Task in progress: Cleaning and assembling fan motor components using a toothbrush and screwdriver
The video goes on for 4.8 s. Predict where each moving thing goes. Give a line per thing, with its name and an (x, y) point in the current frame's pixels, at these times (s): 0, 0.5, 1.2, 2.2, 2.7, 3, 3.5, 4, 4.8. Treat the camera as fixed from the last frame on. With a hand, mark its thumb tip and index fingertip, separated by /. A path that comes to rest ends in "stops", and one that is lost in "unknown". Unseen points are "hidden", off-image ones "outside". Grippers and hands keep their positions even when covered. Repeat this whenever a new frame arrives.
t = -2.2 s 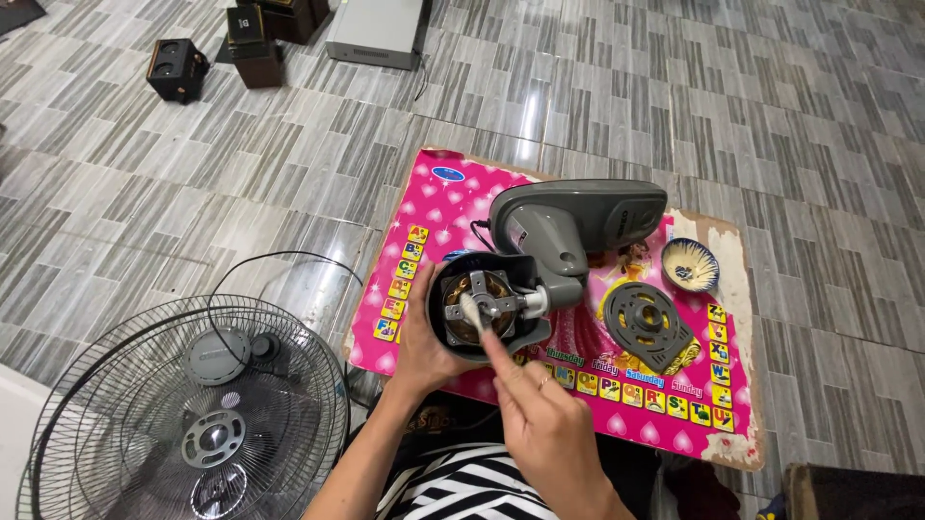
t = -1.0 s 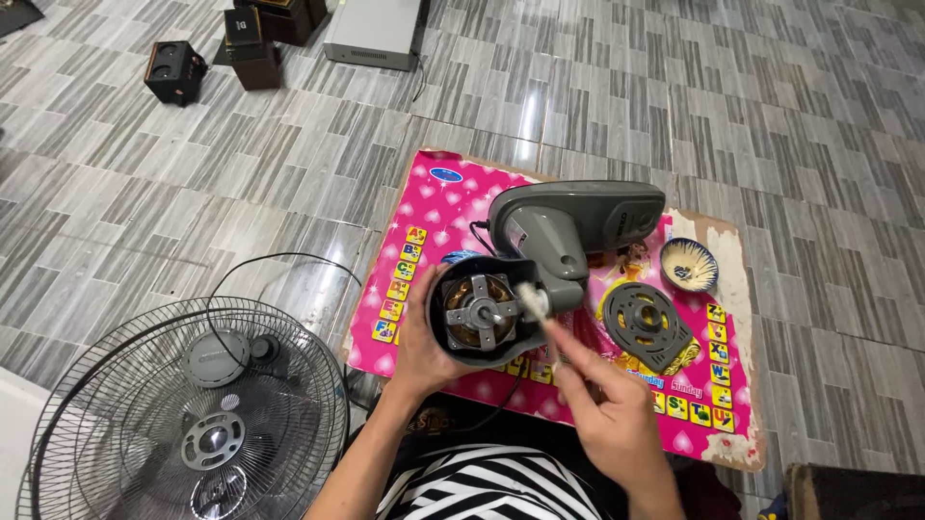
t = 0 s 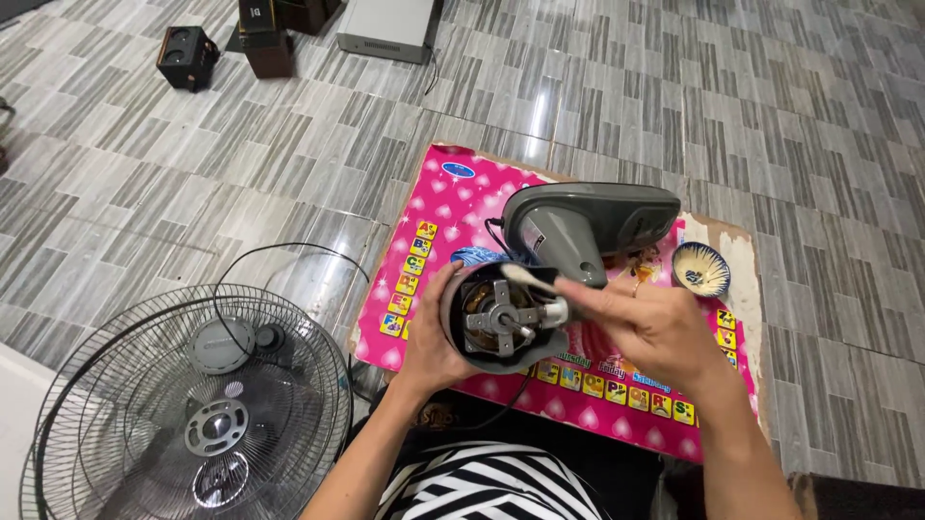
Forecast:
gray fan motor housing with base: (562, 253) (565, 253) (567, 255) (569, 249) (605, 248) (569, 257) (526, 267) (560, 292) (581, 284)
white toothbrush: (549, 286) (549, 288) (539, 310) (660, 358) stops
round gray slotted motor cover: hidden hidden hidden (709, 313) (764, 301) (848, 306) (883, 341) (798, 370) (710, 389)
left hand: (512, 354)/(459, 266) (512, 354)/(455, 264) (514, 352)/(461, 264) (491, 367)/(465, 273) (505, 305)/(475, 179) unknown
right hand: (594, 303)/(562, 288) (589, 309)/(559, 292) (577, 314)/(547, 306) (648, 365)/(697, 294) (680, 369)/(737, 297) (708, 375)/(793, 326) (711, 408)/(833, 371) (687, 442)/(797, 385) (659, 466)/(735, 388)

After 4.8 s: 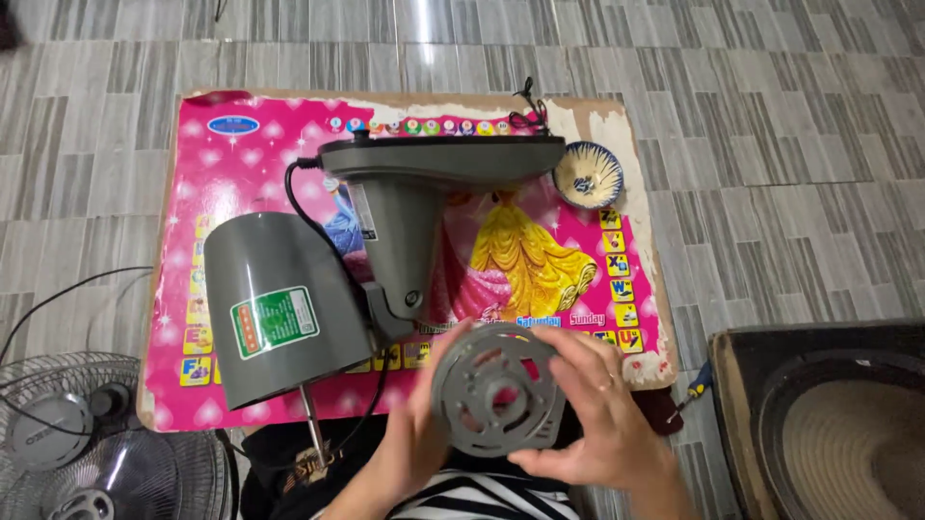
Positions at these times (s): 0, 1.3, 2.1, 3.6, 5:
white toothbrush: (470, 324) (576, 350) (533, 309) (581, 300) (548, 302)
round gray slotted motor cover: (500, 393) (481, 328) (504, 341) (479, 326) (504, 345)
left hand: (426, 341)/(477, 340) (426, 308)/(481, 277) (459, 303)/(515, 287) (419, 320)/(470, 264) (452, 309)/(506, 295)
right hand: (513, 437)/(552, 358) (574, 413)/(561, 361) (527, 252)/(564, 263) (578, 309)/(601, 343) (554, 299)/(597, 323)

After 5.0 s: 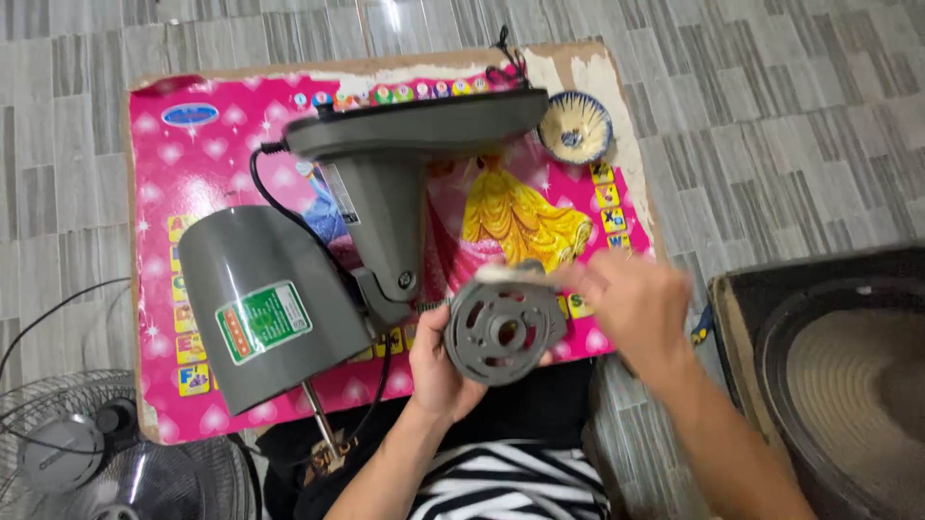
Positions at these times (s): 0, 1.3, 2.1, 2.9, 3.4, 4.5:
white toothbrush: (546, 280) (526, 373) (539, 379) (563, 322) (560, 328) (562, 304)
round gray slotted motor cover: (504, 329) (495, 310) (503, 326) (478, 314) (476, 320) (488, 333)
left hand: (446, 297)/(502, 276) (434, 307)/(485, 262) (443, 322)/(503, 290) (437, 335)/(453, 252) (433, 339)/(462, 256) (441, 352)/(478, 294)
right hand: (552, 276)/(599, 297) (581, 388)/(532, 361) (579, 386)/(545, 361) (590, 362)/(556, 330) (584, 361)/(566, 334) (602, 350)/(564, 316)

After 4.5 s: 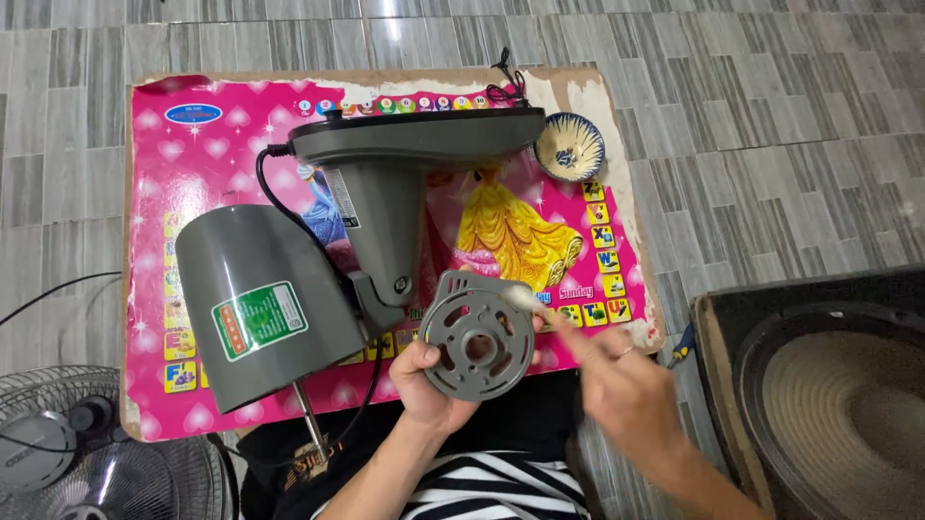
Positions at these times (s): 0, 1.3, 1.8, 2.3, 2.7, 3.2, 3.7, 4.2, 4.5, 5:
white toothbrush: (551, 315) (542, 366) (503, 365) (542, 374) (575, 300) (590, 324) (620, 315) (552, 342) (518, 323) (477, 363)
round gray slotted motor cover: (478, 342) (470, 354) (484, 367) (471, 356) (474, 354) (507, 353) (524, 312) (486, 331) (482, 344) (490, 329)
left hand: (432, 360)/(469, 304) (431, 376)/(467, 296) (440, 386)/(476, 306) (410, 342)/(464, 294) (411, 335)/(470, 299) (509, 389)/(520, 303) (527, 394)/(456, 262) (421, 324)/(484, 267) (418, 324)/(478, 268) (425, 307)/(485, 265)
right hand: (589, 361)/(552, 326) (580, 409)/(543, 372) (552, 403)/(516, 372) (599, 401)/(559, 370) (618, 358)/(581, 322) (595, 350)/(575, 303) (567, 350)/(566, 317) (552, 371)/(543, 333) (547, 381)/(527, 336) (519, 425)/(486, 375)

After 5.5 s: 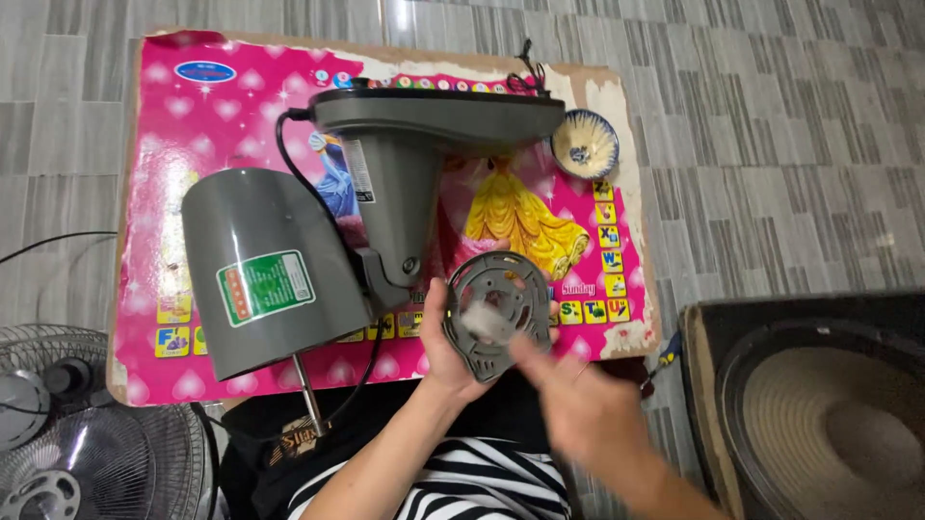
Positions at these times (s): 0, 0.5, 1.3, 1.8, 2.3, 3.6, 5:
white toothbrush: (513, 339) (525, 289) (519, 317) (492, 348) (522, 384) (553, 337) (527, 281)
left hand: (436, 279)/(504, 251) (432, 284)/(494, 255) (438, 278)/(506, 248) (431, 280)/(500, 254) (429, 282)/(494, 244) stops
right hand: (550, 386)/(519, 342) (542, 356)/(520, 312) (551, 368)/(523, 330) (538, 397)/(503, 352) (570, 418)/(535, 379) (594, 373)/(565, 338) (561, 317)/(526, 290)

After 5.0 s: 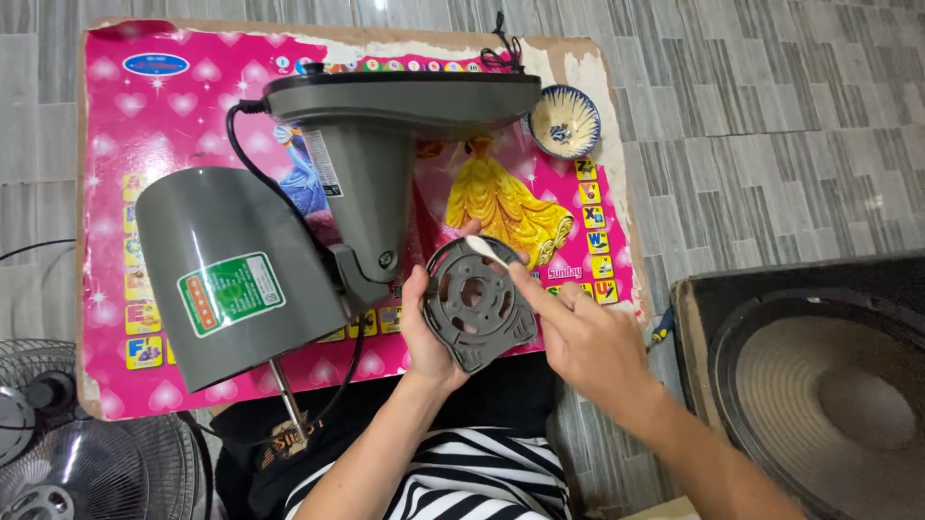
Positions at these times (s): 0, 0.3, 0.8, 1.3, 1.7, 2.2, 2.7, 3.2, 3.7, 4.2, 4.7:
white toothbrush: (509, 267) (546, 275) (530, 275) (563, 294) (561, 297) (544, 281) (569, 278) (532, 294) stops
round gray slotted motor cover: (477, 298) (482, 298) (497, 323) (493, 316) (500, 330) (497, 334) (486, 308) (452, 344) (407, 401) (283, 453) (259, 383)
left hand: (413, 262)/(471, 226) (419, 262)/(482, 226) (451, 261)/(524, 247) (435, 267)/(504, 239) (439, 272)/(516, 250) (444, 261)/(526, 256) (417, 281)/(489, 272) (390, 340)/(414, 273) (345, 486)/(335, 464) (208, 498)/(205, 473) (195, 418)/(170, 414)
right hand: (546, 303)/(509, 276) (591, 307)/(548, 284) (594, 276)/(537, 274) (624, 336)/(576, 302) (618, 332)/(575, 302) (602, 308)/(552, 284) (593, 311)/(586, 260) (473, 385)/(462, 348) (459, 397)/(456, 368) (336, 429)/(301, 414) (318, 365)/(319, 365)

